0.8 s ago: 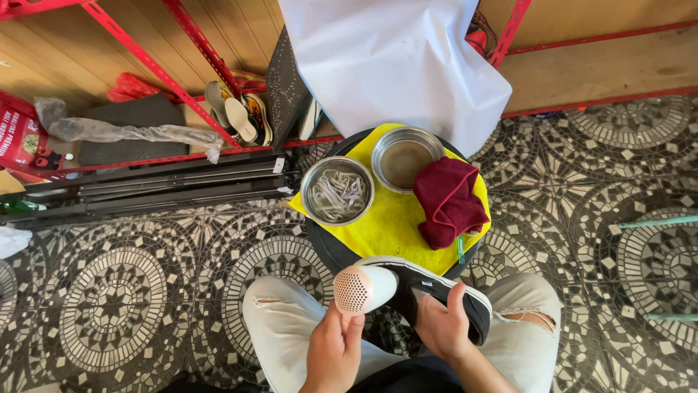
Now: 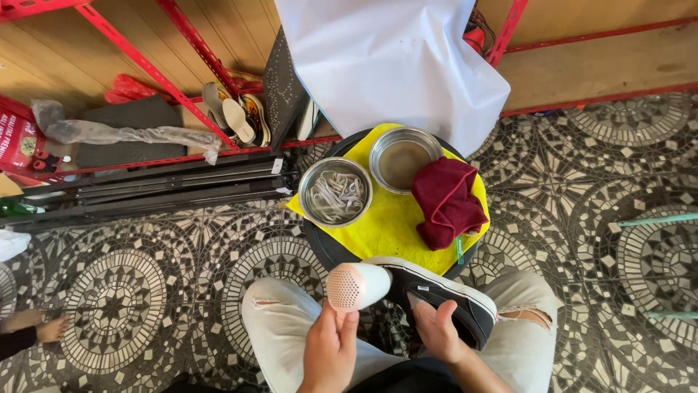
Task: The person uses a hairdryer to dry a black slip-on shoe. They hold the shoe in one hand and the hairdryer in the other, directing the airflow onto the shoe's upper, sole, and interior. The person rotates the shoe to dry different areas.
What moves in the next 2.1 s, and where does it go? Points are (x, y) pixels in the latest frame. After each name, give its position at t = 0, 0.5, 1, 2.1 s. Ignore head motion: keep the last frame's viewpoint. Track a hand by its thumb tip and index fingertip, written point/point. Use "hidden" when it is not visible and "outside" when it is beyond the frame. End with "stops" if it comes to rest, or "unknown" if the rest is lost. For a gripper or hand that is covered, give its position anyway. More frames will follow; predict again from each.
white hairdryer: (358, 287) (359, 285) (347, 279) (340, 279)
left hand: (352, 319)/(346, 310) (353, 317)/(350, 312) (343, 311)/(343, 301) (334, 311)/(336, 295)
right hand: (453, 310)/(393, 314) (451, 316)/(391, 310) (445, 316)/(400, 313) (460, 311)/(401, 291)

